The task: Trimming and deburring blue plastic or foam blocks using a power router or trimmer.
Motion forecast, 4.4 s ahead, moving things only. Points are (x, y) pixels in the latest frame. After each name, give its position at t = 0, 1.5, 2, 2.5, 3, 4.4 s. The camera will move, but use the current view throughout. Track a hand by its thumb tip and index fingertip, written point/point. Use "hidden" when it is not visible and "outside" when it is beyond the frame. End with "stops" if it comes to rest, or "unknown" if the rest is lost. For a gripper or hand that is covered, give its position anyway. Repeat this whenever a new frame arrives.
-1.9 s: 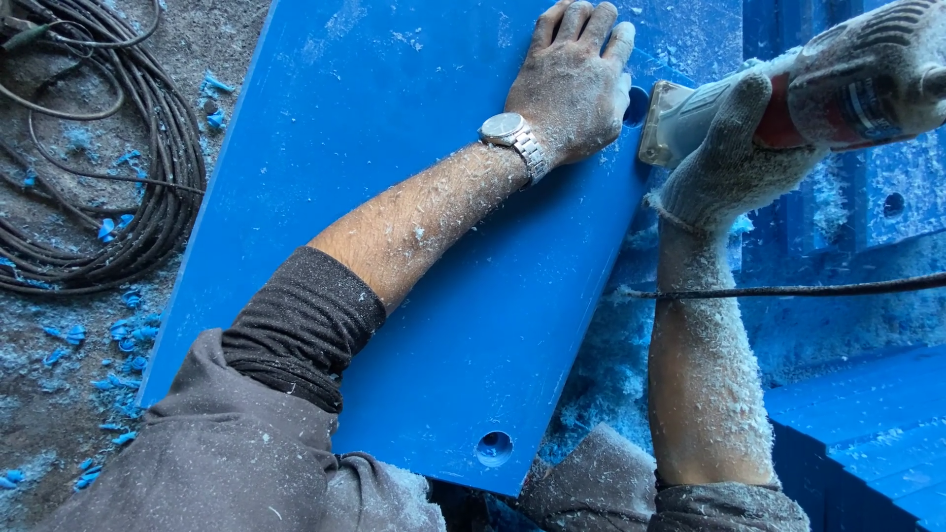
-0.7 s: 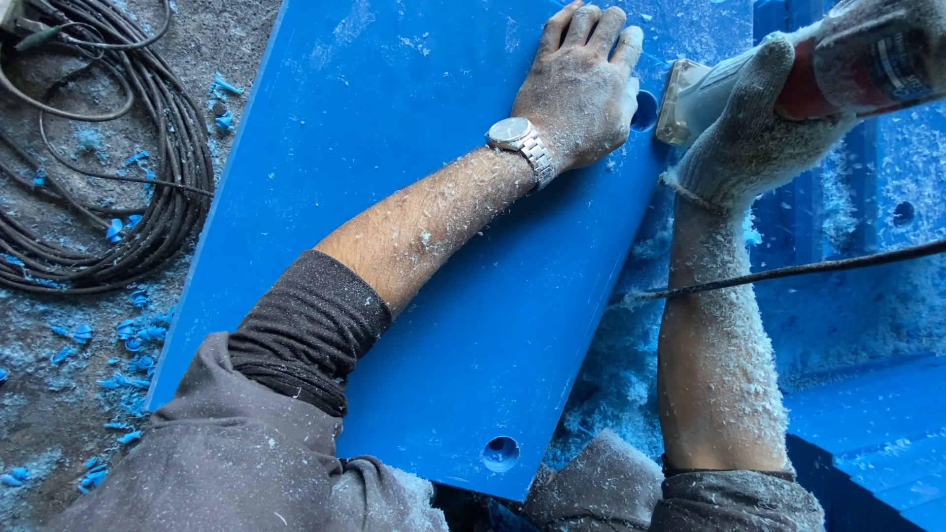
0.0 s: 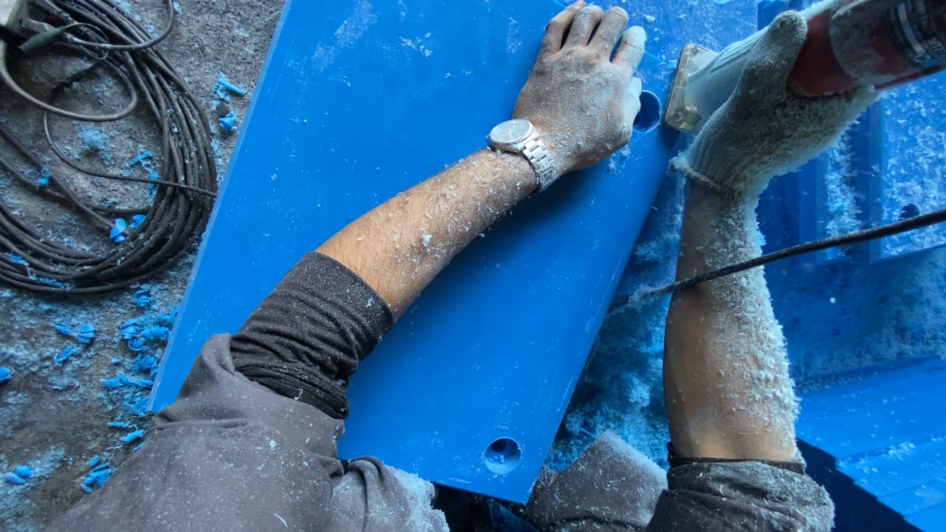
handheld power trim router: (806, 59) (880, 310) (753, 456) (658, 426) (667, 414) (691, 407)
blue plastic panel with corner holes: (430, 180) (401, 260) (378, 153) (345, 165) (358, 169) (358, 169)
left hand: (631, 86)/(633, 25) (635, 275)/(609, 177) (525, 374)/(584, 307) (543, 437)/(543, 323) (559, 417)/(567, 328) (587, 423)/(582, 327)
right hand: (786, 34)/(860, 36) (911, 291)/(930, 284) (718, 424)/(805, 397) (608, 390)/(663, 371) (597, 400)/(670, 372) (629, 408)/(680, 359)

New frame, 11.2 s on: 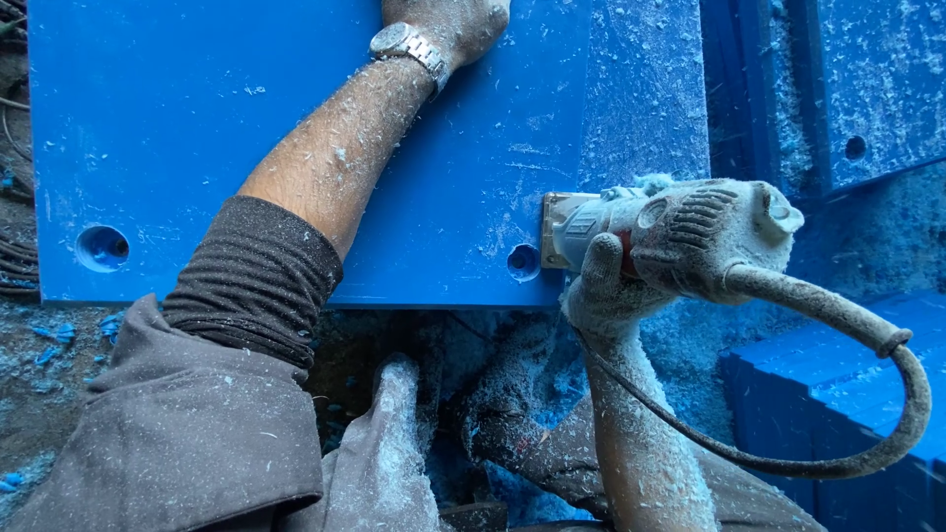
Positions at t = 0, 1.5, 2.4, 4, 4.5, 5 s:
handheld power trim router: (673, 236) (680, 197) (684, 164) (709, 117) (713, 102) (709, 105)
blue plastic panel with corner holes: (318, 103) (318, 103) (318, 103) (318, 103) (318, 103) (324, 126)
right hand: (608, 239)/(686, 209) (614, 200)/(689, 157) (621, 169)/(692, 139) (641, 128)/(717, 105) (644, 116)/(724, 94) (645, 120)/(701, 83)

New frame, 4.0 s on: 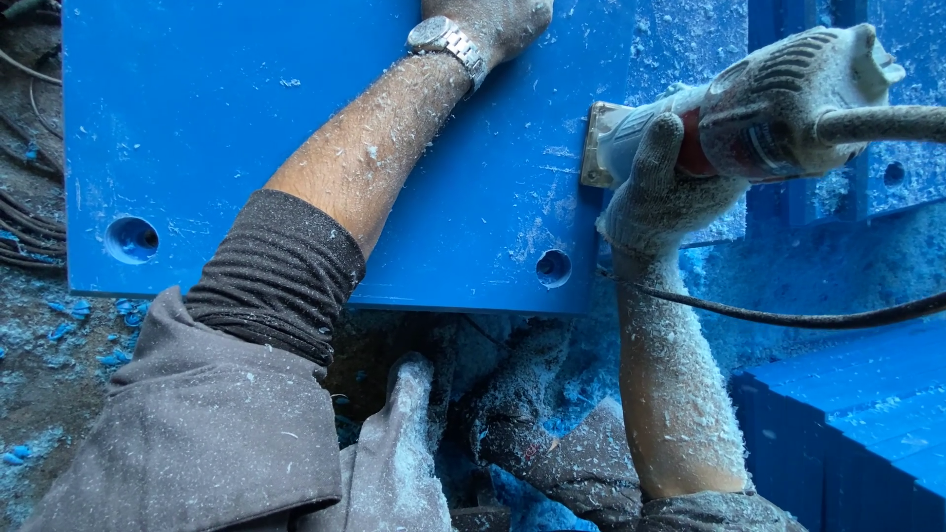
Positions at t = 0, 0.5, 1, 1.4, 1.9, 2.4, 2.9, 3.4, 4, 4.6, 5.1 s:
handheld power trim router: (732, 121) (736, 106) (733, 108) (692, 222) (692, 223) (696, 206) (700, 196) (705, 186) (711, 171) (718, 155) (724, 139)
blue plastic panel with corner holes: (347, 108) (347, 108) (345, 121) (329, 158) stops
right hand: (662, 130)/(739, 110) (665, 119)/(747, 99) (667, 122)/(725, 87) (632, 233)/(698, 176) (634, 232)/(709, 189) (636, 210)/(694, 168) (640, 196)/(696, 164) (644, 190)/(699, 159) (646, 177)/(707, 146) (651, 158)/(723, 122) (658, 145)/(731, 109)

